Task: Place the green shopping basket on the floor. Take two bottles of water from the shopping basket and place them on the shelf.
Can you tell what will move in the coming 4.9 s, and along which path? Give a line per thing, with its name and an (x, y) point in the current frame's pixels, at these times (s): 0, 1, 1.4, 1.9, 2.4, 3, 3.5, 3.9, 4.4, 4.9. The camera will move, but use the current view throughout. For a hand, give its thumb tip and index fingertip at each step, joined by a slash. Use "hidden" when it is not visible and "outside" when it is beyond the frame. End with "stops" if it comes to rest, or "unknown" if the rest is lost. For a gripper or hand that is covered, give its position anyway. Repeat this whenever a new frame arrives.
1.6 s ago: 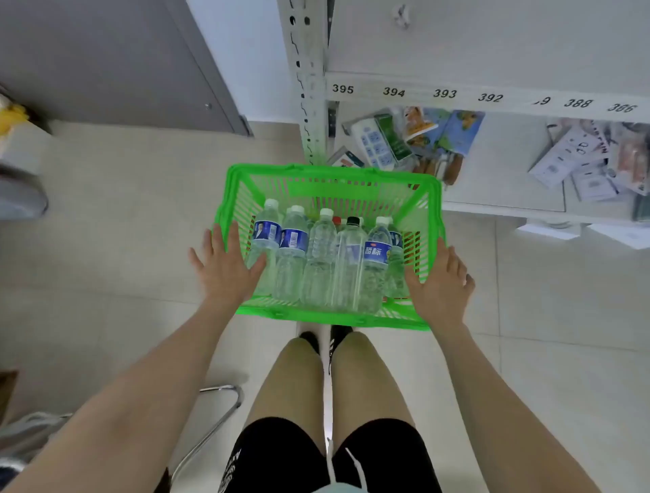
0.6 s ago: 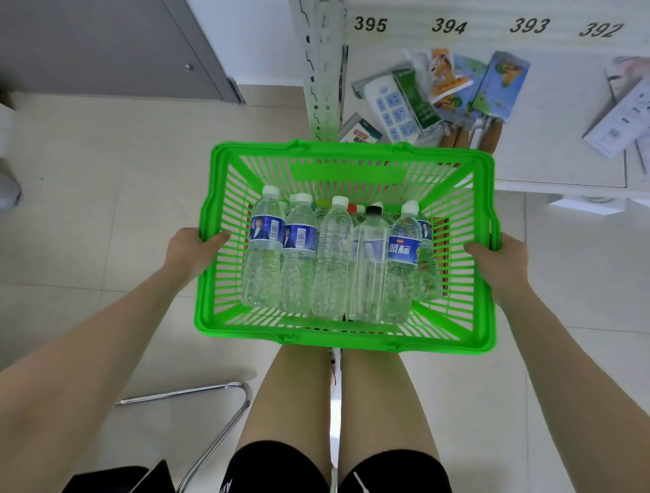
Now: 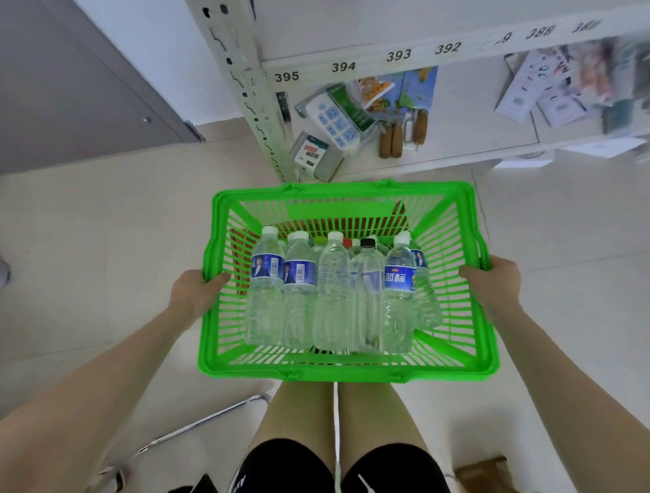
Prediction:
green shopping basket: (345, 282) (619, 398) outside outside outside outside outside outside stops
left hand: (229, 273)/(217, 292) (557, 277)/(524, 277) outside outside outside outside outside outside outside outside
right hand: (463, 272)/(472, 278) outside outside outside outside outside outside outside outside outside

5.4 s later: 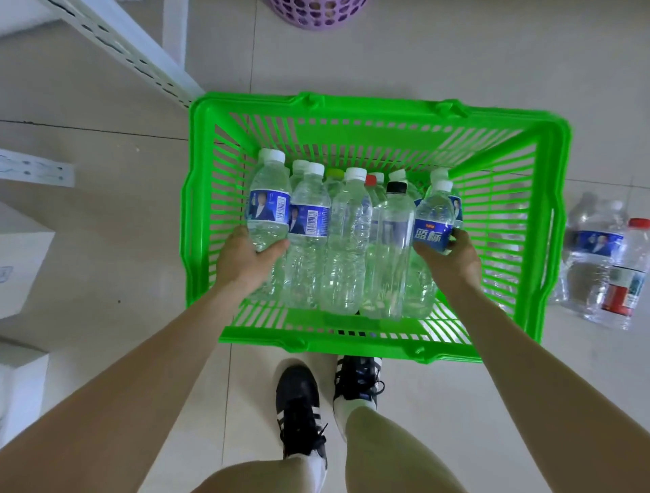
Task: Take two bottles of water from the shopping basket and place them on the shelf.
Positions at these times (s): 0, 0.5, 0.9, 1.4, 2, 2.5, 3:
blue-label water bottle: (267, 224) (266, 237) (287, 244) (240, 419) hidden hidden hidden
blue-label water bottle: (430, 247) (433, 250) (455, 253) (529, 355) hidden hidden hidden
left hand: (290, 235)/(242, 221) (287, 243)/(271, 245) (304, 258)/(296, 257) (304, 492)/(289, 352) unknown
right hand: (415, 240)/(439, 231) (423, 249)/(440, 229) (446, 257)/(457, 228) (543, 370)/(532, 305) unknown

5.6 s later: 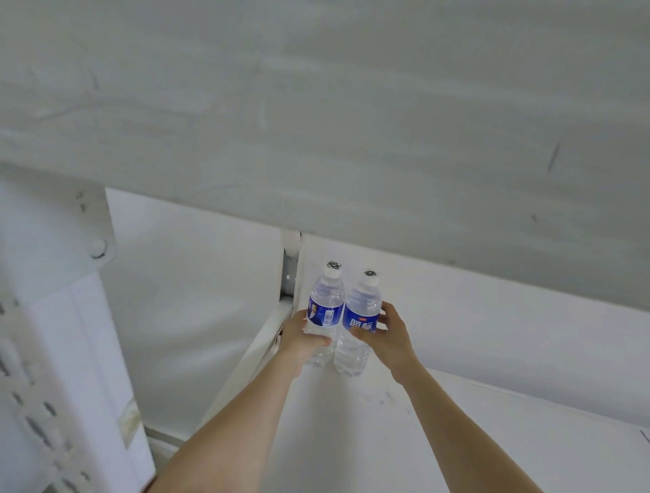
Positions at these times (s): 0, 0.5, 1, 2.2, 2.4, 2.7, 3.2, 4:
left hand: (335, 344)/(324, 319) (317, 352)/(304, 331) (331, 456)/(319, 405) unknown
right hand: (349, 329)/(362, 321) (366, 352)/(388, 324) (408, 471)/(423, 416) unknown

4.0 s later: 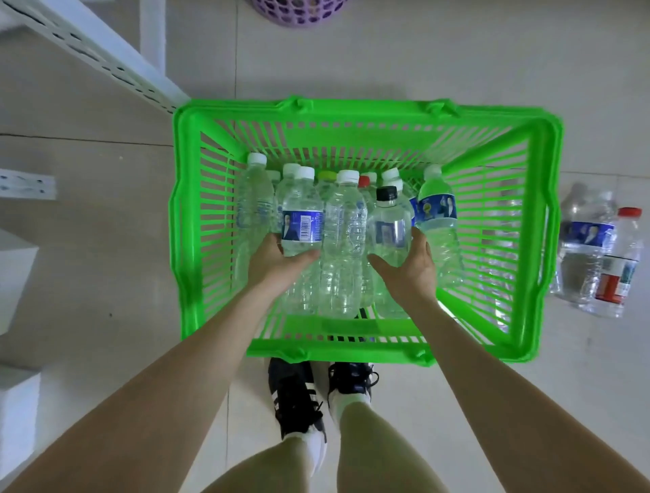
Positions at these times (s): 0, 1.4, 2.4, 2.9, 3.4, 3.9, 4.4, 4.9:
blue-label water bottle: (302, 239) (69, 378) hidden hidden hidden hidden hidden hidden

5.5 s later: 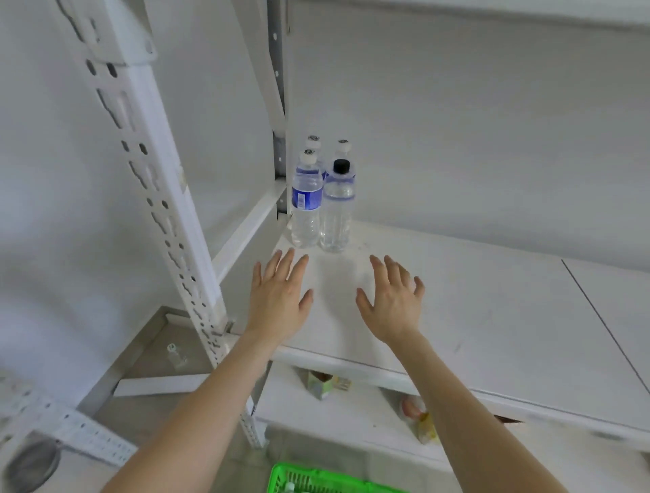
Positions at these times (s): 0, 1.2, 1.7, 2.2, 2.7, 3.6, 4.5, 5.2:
left hand: (309, 290)/(302, 257) outside outside outside outside outside outside outside
right hand: (360, 290)/(375, 260) outside outside outside outside outside outside outside

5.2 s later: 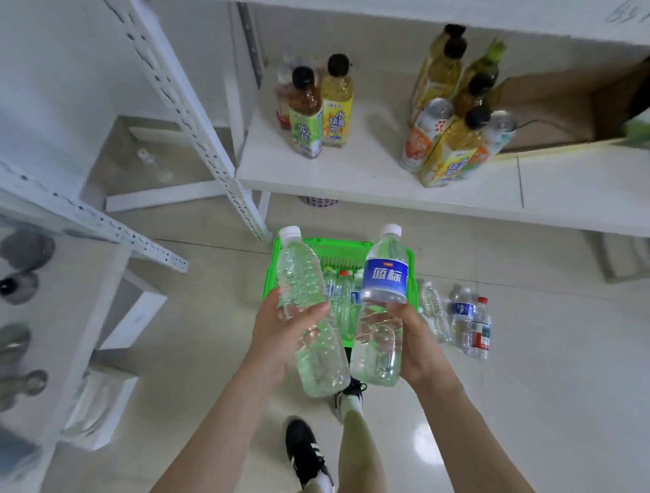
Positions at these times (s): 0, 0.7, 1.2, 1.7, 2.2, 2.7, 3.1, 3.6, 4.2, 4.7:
unlabelled white-capped water bottle: (310, 312) (140, 350) hidden outside outside outside outside outside outside outside
blue-label water bottle: (382, 306) (501, 302) hidden outside outside outside outside outside outside outside

